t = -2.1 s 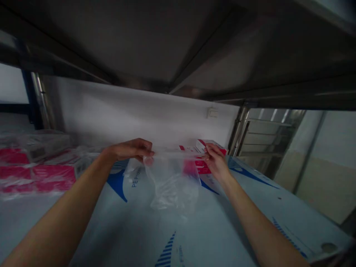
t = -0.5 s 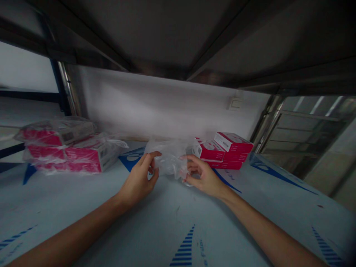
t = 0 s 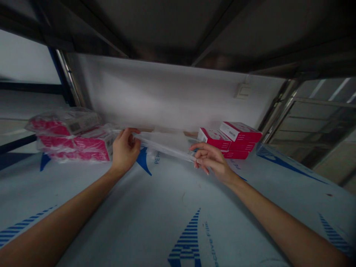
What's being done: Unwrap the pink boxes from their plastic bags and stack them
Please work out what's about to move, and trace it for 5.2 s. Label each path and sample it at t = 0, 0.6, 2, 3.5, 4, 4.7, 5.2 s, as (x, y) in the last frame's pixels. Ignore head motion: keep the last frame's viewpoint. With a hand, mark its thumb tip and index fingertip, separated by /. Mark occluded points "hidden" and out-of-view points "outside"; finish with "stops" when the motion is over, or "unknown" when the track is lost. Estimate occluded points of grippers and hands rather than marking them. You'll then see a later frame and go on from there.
clear plastic bag: (166, 145) (163, 159) (167, 194) (173, 129) (171, 139) (170, 139) (171, 152)
left hand: (136, 141)/(140, 134) (133, 135)/(135, 141) (164, 159)/(166, 146) (161, 115)/(160, 114) (162, 136)/(161, 131) (158, 137)/(157, 131) (157, 148)/(158, 144)
right hand: (197, 161)/(190, 149) (205, 143)/(206, 135) (186, 165)/(186, 141) (191, 120)/(187, 117) (187, 136)/(184, 132) (183, 141)/(183, 137) (185, 151)/(188, 149)

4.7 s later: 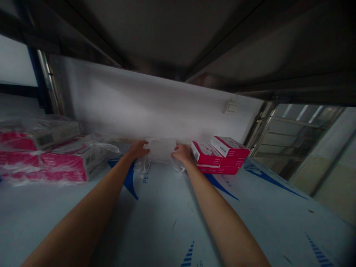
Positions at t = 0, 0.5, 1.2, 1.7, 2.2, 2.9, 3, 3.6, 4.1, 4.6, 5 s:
clear plastic bag: (161, 152) (162, 168) (162, 166) (161, 167) (159, 167) (158, 168) (158, 168) (156, 170) (157, 168) (157, 169) (161, 168)
left hand: (148, 150)/(148, 144) (146, 164)/(148, 158) (149, 147)/(154, 144) (144, 146)/(150, 143) (159, 157)/(159, 149) (156, 158)/(153, 151) (155, 158)/(153, 151) (155, 159)/(156, 151) (150, 173)/(153, 164) stops
right hand: (175, 155)/(175, 150) (177, 167)/(180, 164) (182, 152)/(179, 148) (182, 152)/(177, 146) (160, 157)/(162, 152) (160, 158)/(165, 152) (160, 158)/(165, 152) (161, 157)/(166, 152) (161, 155)/(165, 152) (162, 155)/(165, 153) (171, 146)/(168, 152)

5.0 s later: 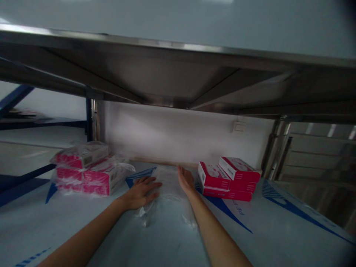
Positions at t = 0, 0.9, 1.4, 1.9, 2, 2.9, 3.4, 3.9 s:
clear plastic bag: (169, 187) (170, 189) (156, 198) (156, 198) (156, 198) (156, 198) (165, 183) (167, 173)
clear plastic bag: (82, 154) (82, 154) (82, 154) (78, 157) (80, 156) (152, 173) (196, 185) (187, 197)
pink and white box: (82, 156) (82, 156) (82, 156) (76, 162) (78, 161) (153, 176) (199, 188) (189, 200)
left hand: (159, 193)/(161, 184) (152, 187)/(157, 179) (140, 190)/(145, 186) (81, 172)/(85, 161) (79, 164)/(72, 152) (136, 186)/(136, 158) (167, 201)/(176, 197) (163, 184)/(170, 182)
right hand: (179, 165)/(177, 171) (176, 164)/(173, 164) (145, 177)/(140, 178) (99, 167)/(92, 164) (91, 165)/(83, 161) (164, 162)/(160, 156) (211, 173)/(199, 176) (202, 183)/(198, 175)

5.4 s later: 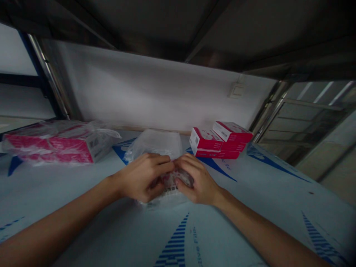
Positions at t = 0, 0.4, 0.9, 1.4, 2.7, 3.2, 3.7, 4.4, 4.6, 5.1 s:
clear plastic bag: (168, 184) (169, 184) (165, 184) (163, 184) (167, 181) (159, 190) (163, 197) (162, 199) (163, 201) (157, 211)
pink and white box: (169, 184) (168, 184) (163, 185) (163, 183) (167, 182) (167, 182) (167, 182) (167, 180) (169, 181) (180, 191)
left hand: (161, 182)/(166, 180) (162, 182)/(169, 179) (161, 174)/(169, 170) (160, 177)/(166, 172) (162, 175)/(161, 172) unknown
right hand: (177, 181)/(172, 172) (179, 171)/(173, 159) (177, 174)/(171, 163) (178, 174)/(173, 167) (187, 158)/(184, 168) (172, 190)/(178, 185) (173, 192)/(184, 206) (179, 199)/(173, 157) (177, 182)/(175, 155) (187, 188)/(175, 156)

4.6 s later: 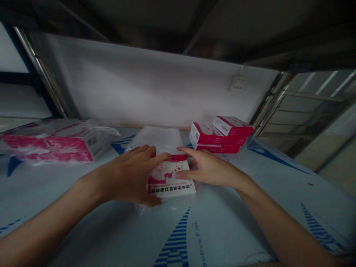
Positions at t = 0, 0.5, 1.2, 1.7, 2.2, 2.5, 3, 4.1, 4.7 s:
clear plastic bag: (164, 196) (158, 206) (167, 178) (167, 178) (167, 178) (167, 178) (167, 178) (152, 194) (187, 174)
pink and white box: (170, 177) (181, 186) (200, 139) (223, 119) (215, 122) (214, 121) (215, 122) (210, 123) (210, 123)
left hand: (154, 201)/(170, 160) (163, 213)/(185, 158) (174, 158)/(172, 113) (220, 136)/(221, 108) (214, 130)/(209, 117) (213, 129)/(210, 117) (213, 130)/(209, 116) (163, 152)/(170, 146) (155, 147)/(149, 155)
right hand: (178, 178)/(175, 150) (188, 183)/(175, 151) (213, 136)/(209, 121) (238, 117)/(231, 117) (241, 129)/(242, 121) (239, 129)/(242, 121) (237, 130)/(241, 122) (190, 149)/(190, 144) (216, 129)/(219, 131)

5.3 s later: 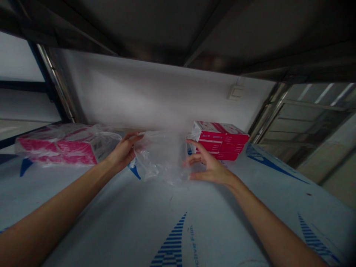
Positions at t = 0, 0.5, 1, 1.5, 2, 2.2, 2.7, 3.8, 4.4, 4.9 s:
clear plastic bag: (162, 156) (173, 156) (177, 152) (156, 152) (158, 190) (165, 183) (167, 157) (162, 146) (159, 146) (160, 149)
left hand: (145, 137)/(142, 133) (163, 160)/(164, 142) (150, 147)/(157, 142) (130, 127)/(131, 120) (148, 139)/(154, 137) (145, 136)/(153, 134) (152, 144)/(152, 138) (146, 136)/(150, 130) (157, 138)/(157, 132) (156, 140)/(154, 135)
right hand: (190, 174)/(188, 141) (190, 156)/(193, 138) (193, 151)/(198, 133) (197, 152)/(195, 139) (188, 156)/(185, 140) (188, 156)/(194, 136) (192, 152)/(199, 136) (176, 139)/(174, 132) (158, 136)/(162, 130) (157, 139)/(161, 135)

